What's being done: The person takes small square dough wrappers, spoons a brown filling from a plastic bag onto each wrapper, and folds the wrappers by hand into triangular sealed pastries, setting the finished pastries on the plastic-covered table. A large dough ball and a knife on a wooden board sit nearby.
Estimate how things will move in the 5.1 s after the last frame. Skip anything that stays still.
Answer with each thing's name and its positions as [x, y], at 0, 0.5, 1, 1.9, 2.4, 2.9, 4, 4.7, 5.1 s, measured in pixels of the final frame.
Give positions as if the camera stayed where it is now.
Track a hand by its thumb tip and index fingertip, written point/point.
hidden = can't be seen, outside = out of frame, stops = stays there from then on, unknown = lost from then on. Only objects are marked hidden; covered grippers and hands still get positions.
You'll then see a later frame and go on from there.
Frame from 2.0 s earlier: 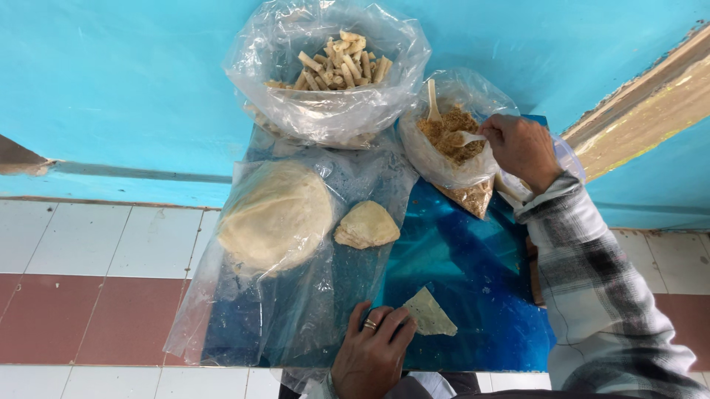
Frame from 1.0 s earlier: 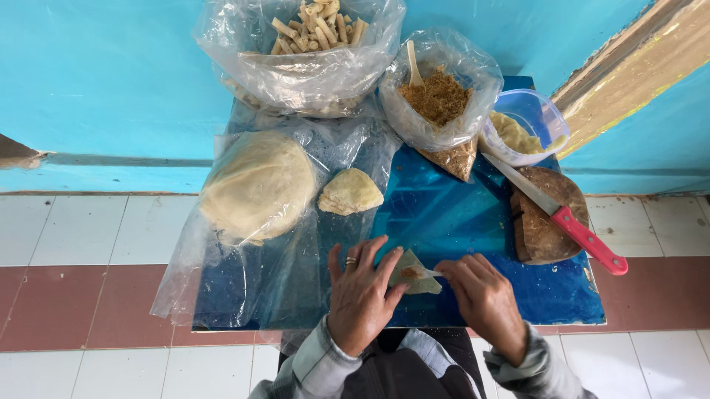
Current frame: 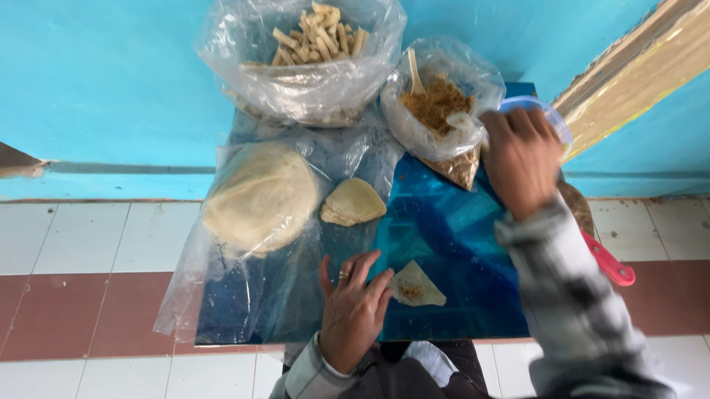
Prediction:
small clear plastic spoon: [466, 120] [469, 112] [453, 219] [445, 281] [442, 118] [446, 125] stops
left hand: [390, 292]/[389, 275] [387, 294]/[384, 278] [399, 286]/[393, 259] [402, 285]/[397, 264] [393, 292]/[383, 292] [393, 293]/[386, 292] [404, 306]/[411, 278] [406, 298]/[408, 291] [402, 286]/[398, 278]
right hand: [499, 134]/[487, 125] [492, 104]/[488, 106] [486, 214]/[479, 215] [475, 279]/[467, 274] [461, 104]/[448, 102] [438, 303]/[449, 291] [421, 314]/[422, 289] [419, 293]/[422, 287] [418, 306]/[413, 290]

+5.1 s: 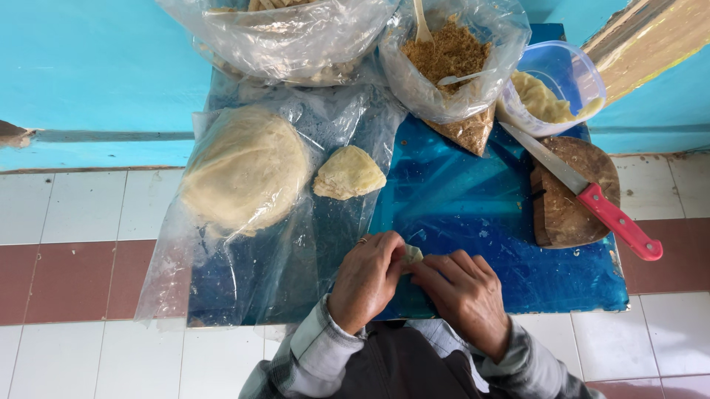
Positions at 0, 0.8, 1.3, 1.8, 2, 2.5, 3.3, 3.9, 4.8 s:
dough wrapper with brown filling: [412, 258] [404, 255] [401, 253] [403, 249] [396, 241] outside hidden hidden hidden
left hand: [403, 262]/[399, 254] [397, 265]/[394, 266] [392, 266]/[398, 258] [390, 264]/[396, 253] [383, 249]/[386, 234] [366, 242]/[374, 231] [355, 220]/[357, 191] [352, 207]/[348, 172] [347, 206]/[335, 172]
right hand: [419, 284]/[414, 267] [420, 277]/[412, 264] [412, 264]/[412, 254] [420, 278]/[408, 247] [400, 277]/[405, 232] outside [358, 163]/[354, 155] [364, 148]/[362, 148] [363, 137]/[363, 140]

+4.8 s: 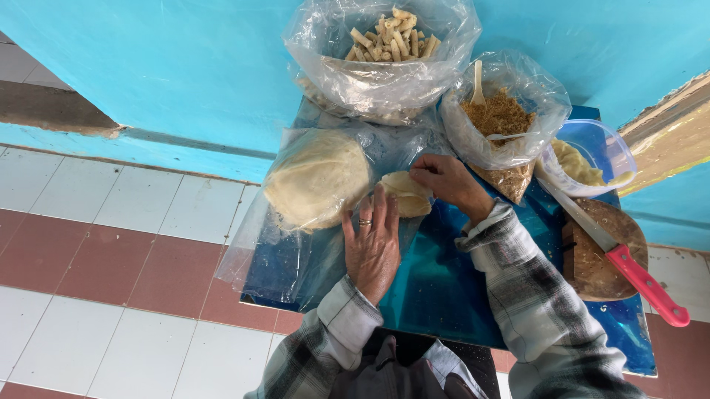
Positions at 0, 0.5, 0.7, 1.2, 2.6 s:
plain triangular dough wrapper: [407, 187] [459, 201] [447, 267] [451, 284] [451, 284]
left hand: [391, 227]/[387, 195] [388, 228]/[391, 197] [398, 266]/[408, 235] [424, 308]/[432, 287] [426, 309]/[433, 288]
right hand: [413, 172]/[412, 176] [469, 210]/[463, 200] [465, 299]/[450, 278] [559, 217]/[575, 190] [569, 172]/[562, 166]

